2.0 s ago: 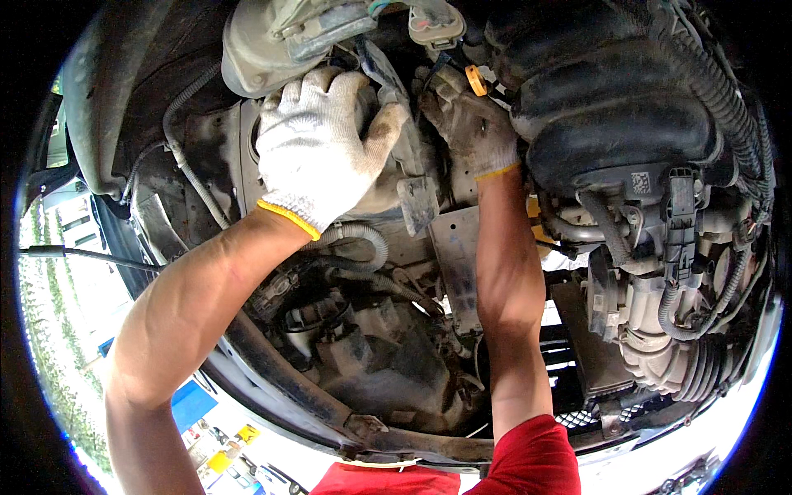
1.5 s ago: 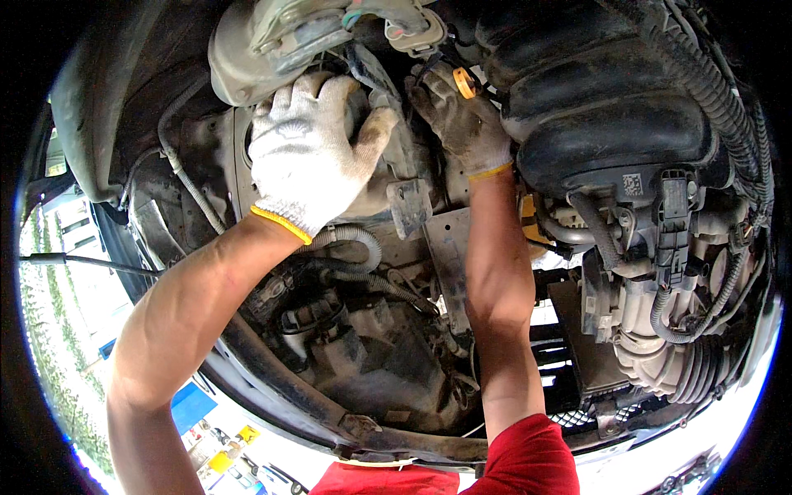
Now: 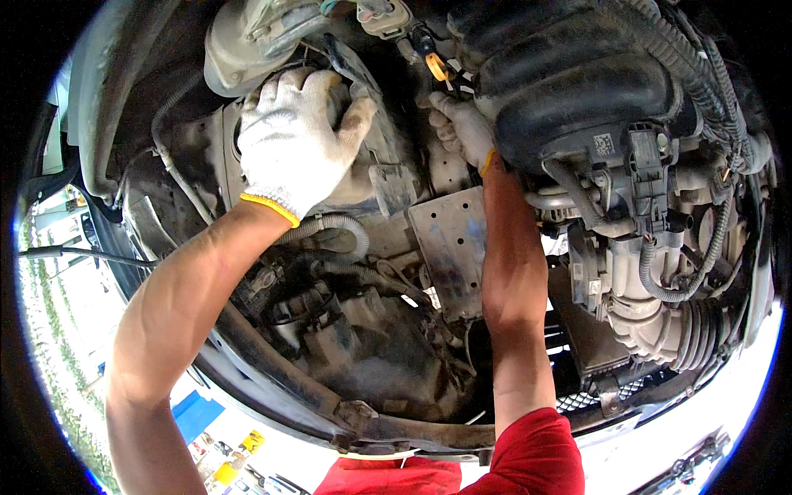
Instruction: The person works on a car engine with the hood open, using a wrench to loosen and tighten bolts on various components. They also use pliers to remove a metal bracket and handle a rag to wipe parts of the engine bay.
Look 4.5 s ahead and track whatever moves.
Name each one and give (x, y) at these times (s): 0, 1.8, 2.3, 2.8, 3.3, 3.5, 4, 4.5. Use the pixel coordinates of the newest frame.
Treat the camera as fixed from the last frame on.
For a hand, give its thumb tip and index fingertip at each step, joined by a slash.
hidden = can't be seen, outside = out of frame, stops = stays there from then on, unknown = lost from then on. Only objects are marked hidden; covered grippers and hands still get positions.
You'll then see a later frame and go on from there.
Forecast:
metal slip-joint pliers: hidden (455, 457) (453, 303) (357, 73) hidden hidden hidden hidden
left hand: (365, 104)/(330, 82) (378, 451)/(378, 413) (392, 330)/(366, 267) (320, 103)/(297, 66) (301, 122)/(286, 75) (311, 114)/(293, 76) (317, 124)/(295, 72) (311, 117)/(296, 79)
right hand: (435, 95)/(427, 107) (529, 492)/(534, 470) (433, 381)/(409, 403) (383, 77)/(374, 104) (351, 57)/(357, 46) (361, 14)/(367, 12) outside/(364, 0) outside

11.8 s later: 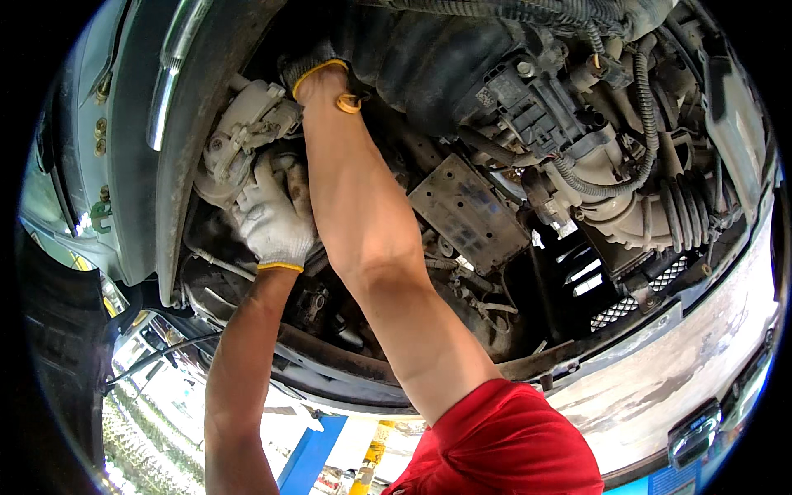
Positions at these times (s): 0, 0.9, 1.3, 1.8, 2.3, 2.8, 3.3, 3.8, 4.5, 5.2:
metal slip-joint pliers: hidden hidden (366, 240) hidden (753, 141) (745, 139) (753, 140) hidden hidden hidden
left hand: (296, 193)/(260, 163) (291, 181)/(258, 168) (295, 171)/(260, 153) (282, 166)/(250, 152) (283, 168)/(254, 157) (344, 173)/(318, 158) (347, 92)/(348, 96) (343, 58)/(341, 66) (353, 87)/(360, 99) (341, 45)/(347, 55)
right hand: (281, 56)/(291, 30) (279, 69)/(250, 76) (382, 303)/(396, 290) (760, 205)/(756, 208) (751, 163)/(759, 162) (745, 163)/(756, 154) (752, 160)/(762, 151) unknown

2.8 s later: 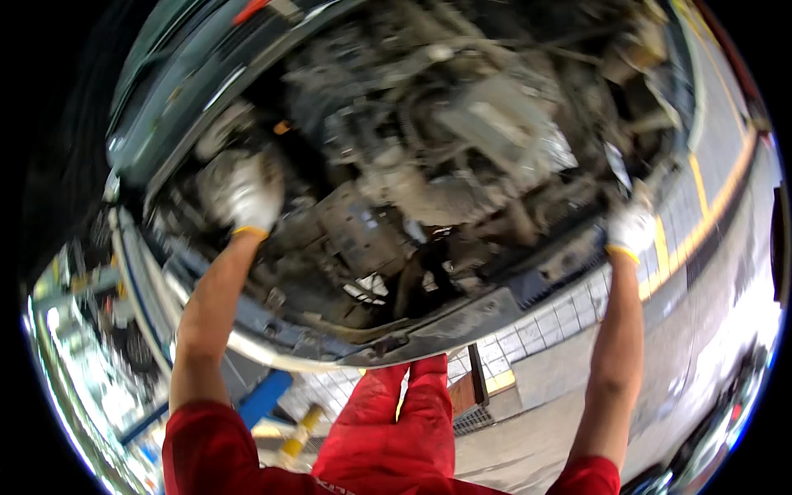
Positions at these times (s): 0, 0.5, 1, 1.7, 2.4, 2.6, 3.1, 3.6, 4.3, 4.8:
metal slip-joint pliers: (618, 167) (640, 172) hidden hidden hidden hidden (633, 162) (605, 155) (601, 158) (592, 175)
left hand: (273, 171)/(263, 159) (301, 129)/(302, 133) (312, 106)/(310, 111) (305, 126)/(308, 137) (308, 95)/(312, 104) (316, 98)/(322, 99) (323, 144)/(319, 141) (395, 283)/(384, 267) (455, 305)/(445, 294) (454, 302)/(444, 289)
right hand: (616, 188)/(635, 180) (636, 190)/(652, 181) (660, 198)/(672, 182) (649, 183)/(656, 169) (658, 197)/(671, 185) (659, 199)/(672, 187) (630, 188)/(649, 178) (607, 178)/(623, 174) (605, 183)/(617, 179) (604, 192)/(616, 179)

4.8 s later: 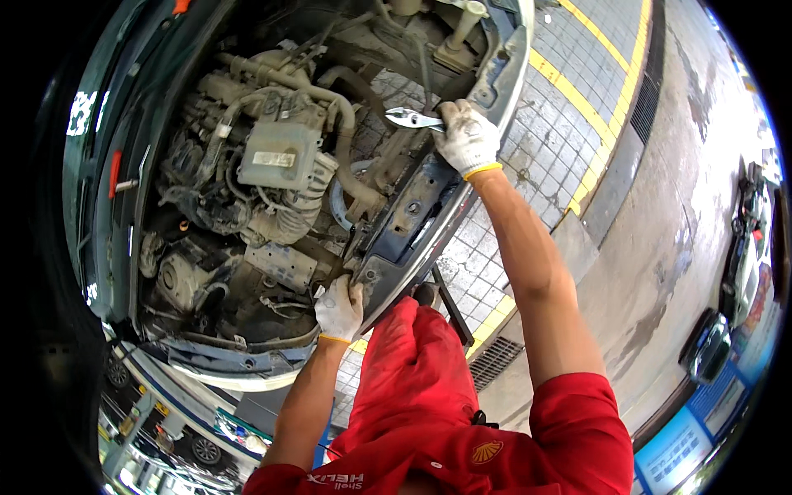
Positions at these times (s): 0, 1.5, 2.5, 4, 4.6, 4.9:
metal slip-joint pliers: (416, 120) (413, 118) (484, 343) hidden hidden hidden
wooden step stool with dark metal frame: (445, 307) (445, 307) (445, 307) (461, 309) (486, 242) (490, 232)
left hand: (357, 283)/(346, 276) (356, 285)/(347, 278) (352, 273)/(342, 270) (358, 249)/(329, 226) (329, 293)/(318, 288) (342, 293)/(332, 290)
right hand: (436, 127)/(445, 108) (438, 129)/(444, 112) (466, 354)/(473, 350) (514, 315)/(524, 313) (547, 274)/(557, 279) (543, 280)/(558, 283)

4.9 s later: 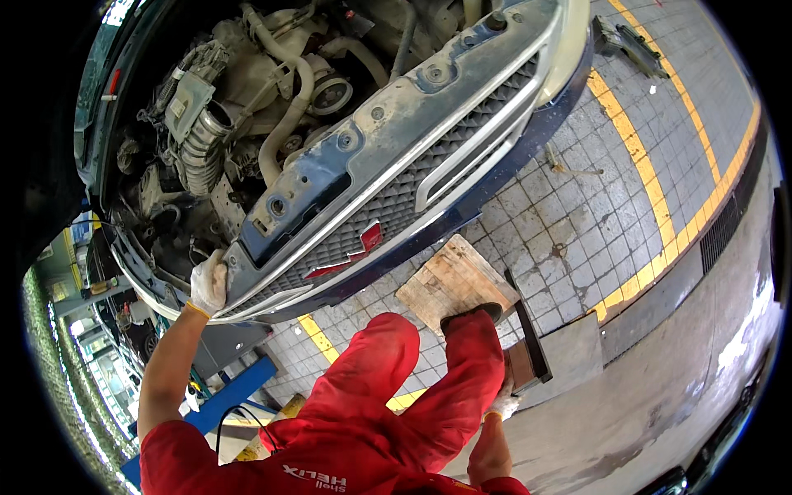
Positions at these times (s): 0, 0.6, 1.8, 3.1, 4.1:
wooden step stool with dark metal frame: (470, 297) (459, 292) (479, 277) (508, 230) (508, 230)
left hand: (224, 262)/(225, 255) (229, 249)/(229, 247) (227, 247)/(228, 236) (234, 241)/(230, 231) (230, 220)/(226, 211)
right hand: (503, 382)/(521, 393) (521, 373)/(530, 375) (562, 343)/(563, 342) (645, 193)/(618, 202) (340, 61)/(327, 50)

